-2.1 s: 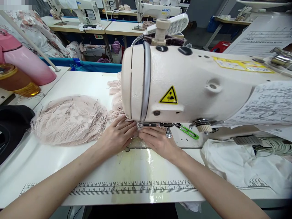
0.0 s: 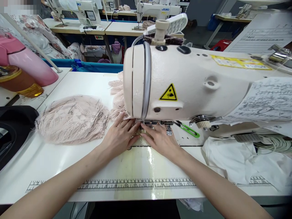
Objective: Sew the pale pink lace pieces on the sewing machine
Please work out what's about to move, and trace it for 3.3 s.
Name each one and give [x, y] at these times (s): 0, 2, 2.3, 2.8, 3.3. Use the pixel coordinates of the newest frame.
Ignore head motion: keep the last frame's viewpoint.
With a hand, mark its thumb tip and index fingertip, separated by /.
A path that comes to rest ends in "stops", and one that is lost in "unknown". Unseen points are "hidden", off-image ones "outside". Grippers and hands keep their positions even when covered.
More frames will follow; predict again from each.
pale pink lace piece: [121, 113] [124, 107] stops
pale pink lace piece: hidden [75, 119] [63, 118] outside [133, 169]
left hand: [140, 134]/[140, 123] [76, 122]/[80, 126] [45, 111]/[50, 112] unknown

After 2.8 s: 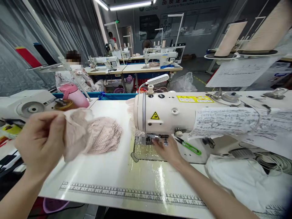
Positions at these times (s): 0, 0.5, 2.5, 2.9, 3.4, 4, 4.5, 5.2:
pale pink lace piece: [77, 132] [139, 175] [141, 163] [141, 163] [142, 160] [139, 148] [141, 146] [139, 143]
left hand: [59, 115]/[61, 115] [145, 161]/[151, 157] [146, 152]/[150, 141] [147, 152]/[150, 141] [147, 153]/[149, 144] [129, 163]/[134, 161] [145, 157]/[142, 161] [145, 157]/[147, 154]
right hand: [154, 139]/[156, 143] [155, 140]/[153, 139] [156, 149]/[149, 141] [156, 146]/[151, 141] [157, 152]/[150, 152] [154, 156]/[151, 159] [153, 154]/[149, 157] [150, 155]/[147, 155]

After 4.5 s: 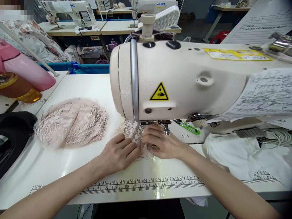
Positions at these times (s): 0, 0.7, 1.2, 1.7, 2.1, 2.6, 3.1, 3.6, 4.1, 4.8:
pale pink lace piece: [132, 134] [129, 131] [130, 129] [130, 128] [127, 127] [123, 125] stops
left hand: [138, 147]/[135, 152] [139, 147]/[140, 142] [139, 145]/[142, 138] [139, 142]/[144, 134] [134, 140]/[136, 138] [132, 136]/[135, 132] [134, 137]/[139, 127] [136, 137]/[142, 127] [136, 137]/[140, 134] [132, 136]/[139, 126]
right hand: [148, 142]/[144, 146] [145, 144]/[141, 143] [147, 141]/[142, 142] [148, 136]/[144, 136] [142, 140]/[138, 142] [142, 137]/[138, 139] [145, 134]/[140, 134] [149, 131]/[142, 129] unknown

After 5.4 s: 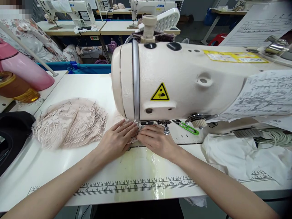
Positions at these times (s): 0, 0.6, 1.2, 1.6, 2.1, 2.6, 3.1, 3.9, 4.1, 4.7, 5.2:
pale pink lace piece: [122, 123] [123, 122] [123, 121] [123, 119] [123, 119] [123, 119] [123, 118] [122, 117] [122, 117] [121, 114] [125, 117]
left hand: [132, 137]/[138, 127] [136, 139]/[142, 129] [135, 138]/[144, 128] [131, 138]/[140, 129] [133, 136]/[139, 127] [135, 136]/[138, 126] [137, 134]/[140, 125] [135, 134]/[138, 127] [135, 134]/[137, 125] [136, 134]/[137, 123] [130, 130]/[131, 119]
right hand: [141, 135]/[138, 139] [145, 133]/[143, 134] [148, 130]/[142, 129] [146, 131]/[141, 132] [145, 133]/[140, 135] unknown

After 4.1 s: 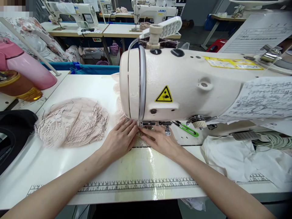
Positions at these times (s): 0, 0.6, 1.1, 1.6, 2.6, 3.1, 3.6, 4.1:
pale pink lace piece: hidden hidden hidden [73, 121] [136, 154] [132, 147] [132, 143] [131, 142]
left hand: [137, 134]/[139, 126] [137, 134]/[138, 124] [132, 131]/[133, 119] [60, 117]/[66, 115] [140, 142]/[145, 130] [135, 139]/[141, 129] [134, 137]/[140, 127] [134, 137]/[139, 127]
right hand: [143, 135]/[138, 127] [142, 135]/[139, 126] [147, 126]/[148, 127] [147, 128]/[146, 128] [156, 132]/[146, 135] [153, 133]/[143, 133] [151, 132]/[142, 130] [151, 131]/[143, 130]

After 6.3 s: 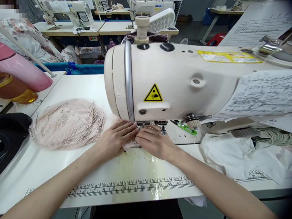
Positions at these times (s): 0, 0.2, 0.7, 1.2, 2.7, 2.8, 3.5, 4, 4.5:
pale pink lace piece: [122, 130] [122, 129] [123, 129] [123, 128] [119, 125] [118, 124] [118, 122] stops
left hand: [125, 139]/[140, 130] [127, 139]/[140, 130] [133, 143]/[140, 129] [134, 140]/[141, 129] [129, 137]/[137, 128] [132, 138]/[136, 127] [134, 138]/[139, 127] [131, 137]/[140, 131] [130, 134]/[133, 131]
right hand: [142, 137]/[136, 142] [143, 136]/[138, 140] [147, 134]/[141, 136] [147, 134]/[141, 131] [144, 132]/[140, 136] [143, 132]/[141, 135] [146, 134]/[141, 129] [147, 132]/[141, 128] [146, 131]/[141, 132]

